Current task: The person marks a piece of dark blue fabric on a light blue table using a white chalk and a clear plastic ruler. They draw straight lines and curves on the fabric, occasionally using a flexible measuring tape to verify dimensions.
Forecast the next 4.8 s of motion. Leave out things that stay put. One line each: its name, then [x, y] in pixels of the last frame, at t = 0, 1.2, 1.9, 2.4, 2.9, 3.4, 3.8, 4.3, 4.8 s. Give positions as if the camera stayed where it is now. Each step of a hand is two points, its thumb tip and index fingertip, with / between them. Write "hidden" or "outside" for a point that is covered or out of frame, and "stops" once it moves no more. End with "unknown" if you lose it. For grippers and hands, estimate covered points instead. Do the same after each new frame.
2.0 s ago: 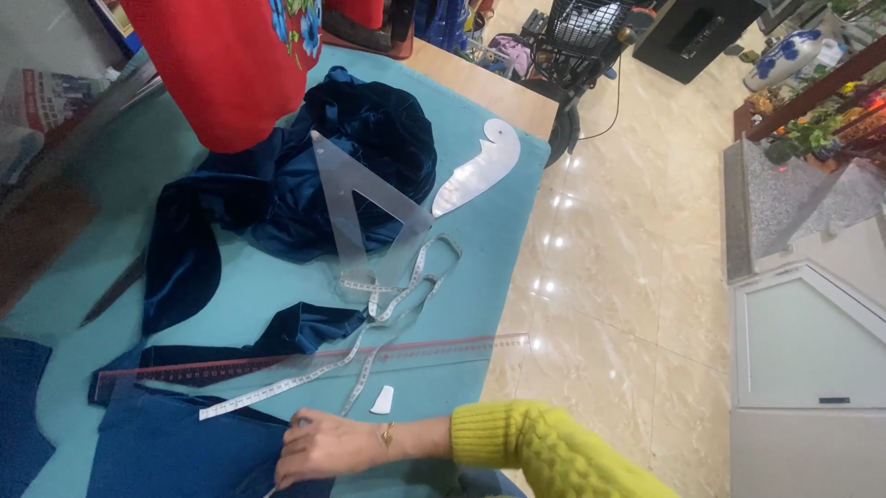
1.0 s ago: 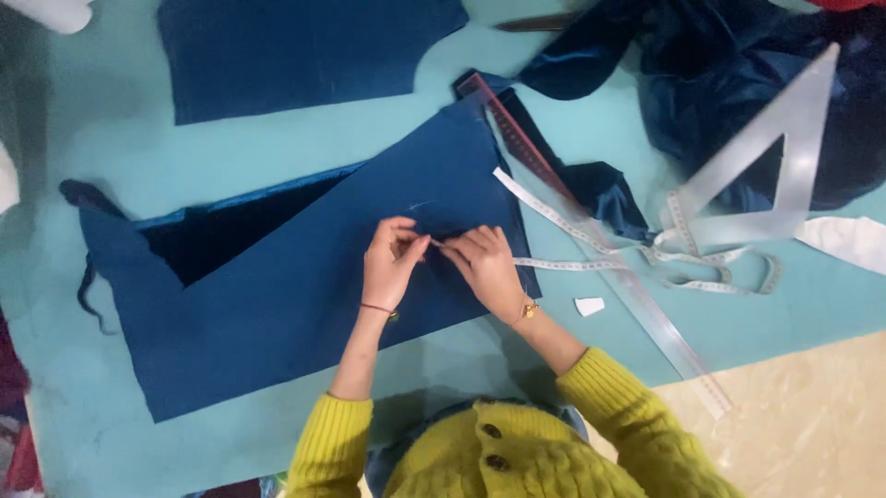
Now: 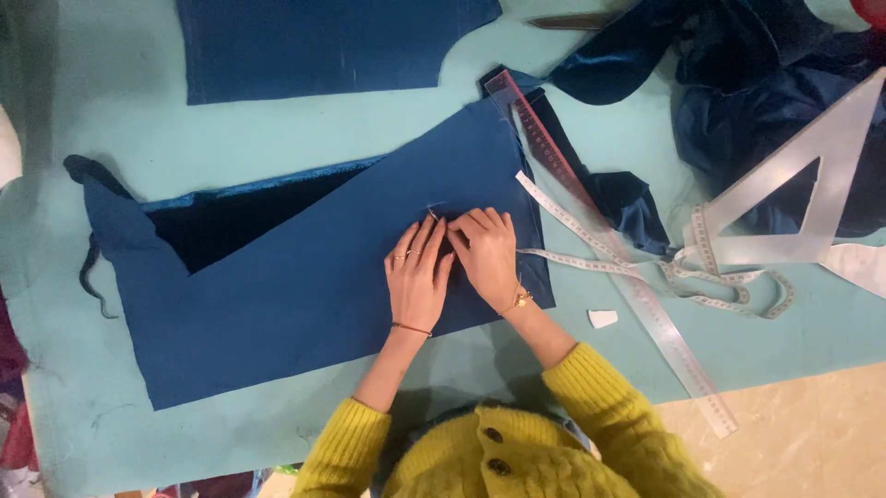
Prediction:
left hand: [452, 253]/[445, 223] [451, 252]/[446, 220] [451, 252]/[446, 220] [452, 252]/[446, 219] [496, 237]/[491, 236] [496, 237]/[484, 239] stops
right hand: [447, 227]/[453, 232] [505, 244]/[510, 247] [501, 246]/[509, 251] [502, 243]/[509, 253] [500, 247]/[506, 253] [544, 264]/[547, 264] [541, 273]/[546, 276] stops

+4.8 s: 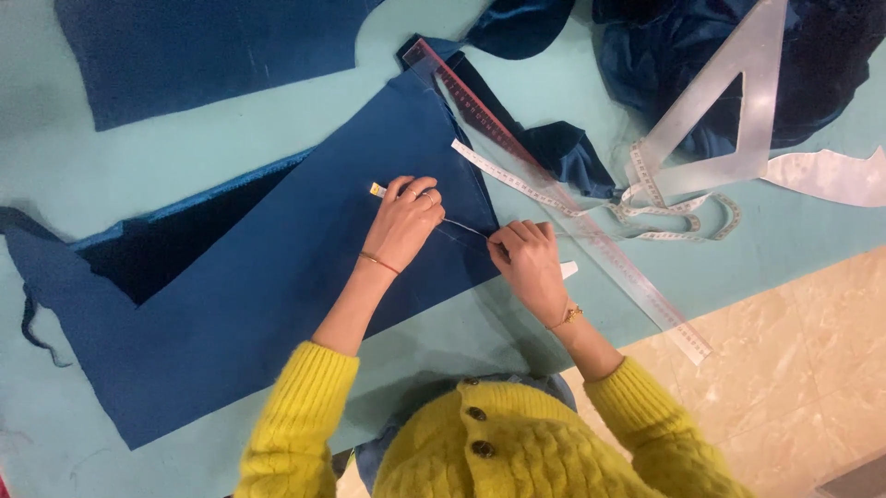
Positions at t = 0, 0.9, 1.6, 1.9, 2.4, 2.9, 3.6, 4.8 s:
white measuring tape: [617, 209] [622, 208] [623, 207] [623, 208] [620, 209] [621, 206] [641, 195] [641, 195]
white tailor's chalk: [568, 268] [568, 268] [568, 268] [568, 268] [568, 268] [564, 269] [559, 270] [599, 257]
left hand: [443, 215]/[434, 216] [479, 228]/[471, 228] [476, 231]/[468, 229] [474, 231]/[468, 227] [472, 231]/[467, 229] [471, 234]/[476, 216] [478, 278]/[450, 230] [467, 316]/[441, 271]
right hand: [491, 241]/[496, 246] [518, 257]/[525, 245] [510, 278]/[519, 286] [511, 282]/[518, 287] [510, 281]/[517, 286] [514, 277]/[519, 277] [550, 276]/[555, 251] [610, 261]/[625, 259]

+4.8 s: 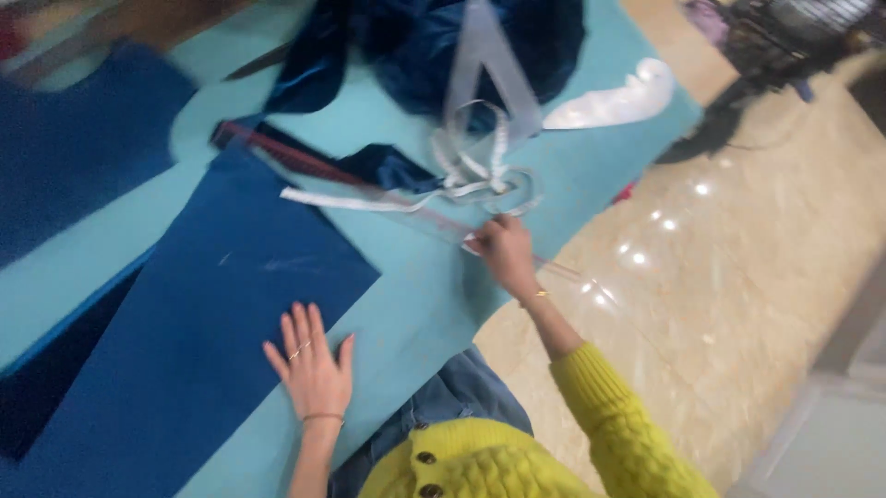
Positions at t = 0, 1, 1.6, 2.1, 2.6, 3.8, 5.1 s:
white tailor's chalk: [469, 245] [759, 396] [327, 368] outside [176, 495] outside outside
long clear ruler with red edge: [415, 213] [599, 269] [47, 423] outside outside outside outside
left hand: [352, 338]/[310, 307] [333, 347]/[302, 315] [59, 450]/[54, 412] outside outside outside outside
right hand: [469, 243]/[479, 236] [764, 393]/[755, 399] [307, 379]/[322, 374] outside outside outside outside

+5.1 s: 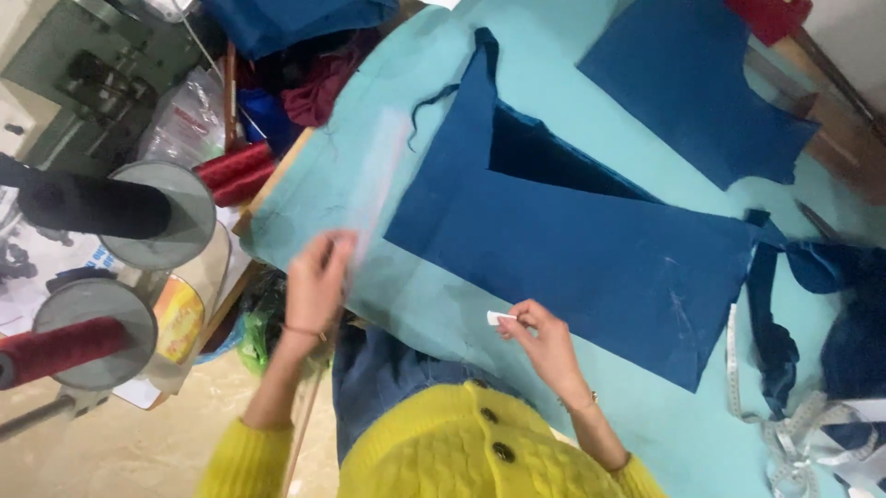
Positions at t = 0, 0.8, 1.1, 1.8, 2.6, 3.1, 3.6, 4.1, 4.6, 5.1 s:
white tailor's chalk: [498, 318] [617, 296] [661, 274] [714, 285] [736, 283] [549, 216] [414, 187] [576, 227] [634, 253] [642, 252]
long clear ruler with red edge: [343, 270] [505, 228] [558, 245] [552, 246] [552, 235] [558, 237] [554, 242] [548, 238] [542, 236] [539, 235]
left hand: [348, 242]/[353, 233] [438, 204]/[437, 205] [437, 239]/[424, 209] [442, 240]/[420, 211] [447, 236]/[422, 206] [490, 247]/[474, 215] [504, 276]/[489, 225] [518, 268]/[502, 226] [581, 293]/[583, 251] [621, 305]/[624, 266]
right hand: [500, 323]/[504, 325] [625, 299]/[630, 300] [665, 276]/[664, 277] [719, 286]/[720, 299] [742, 287]/[736, 295] [554, 219]/[554, 212] [413, 184]/[414, 188] [572, 224]/[580, 228] [636, 248]/[639, 257] [643, 250]/[651, 254]

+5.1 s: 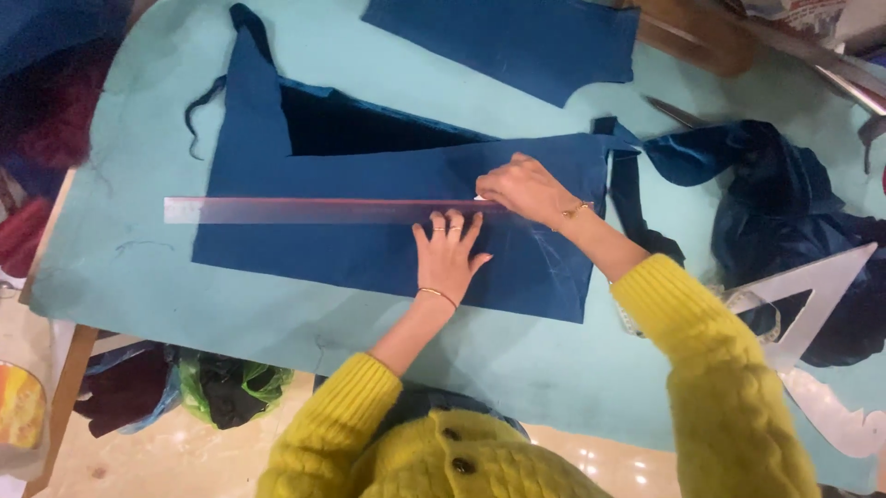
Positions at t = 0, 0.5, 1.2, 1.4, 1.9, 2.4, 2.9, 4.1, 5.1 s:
white tailor's chalk: [482, 198] [508, 191] [499, 200] [509, 222] [536, 282] [423, 346] [333, 376] [243, 244] [325, 276]
long clear ruler with red edge: [381, 210] [384, 214] [380, 212] [384, 213] [378, 212] [357, 320] [234, 311] [172, 231] [142, 245]
left hand: [488, 257]/[476, 217] [487, 256]/[478, 211] [483, 254]/[477, 212] [483, 253]/[479, 213] [428, 228]/[411, 204] [390, 325]/[376, 309] [175, 303]/[154, 285] [229, 247]/[198, 246] [242, 258]/[197, 219]
right hand: [482, 195]/[491, 197] [511, 188]/[510, 191] [501, 197]/[506, 203] [579, 191]/[583, 199] [542, 283]/[548, 280] [428, 343]/[433, 348] [340, 371]/[340, 370] [239, 240]/[254, 242] [331, 275]/[334, 279]

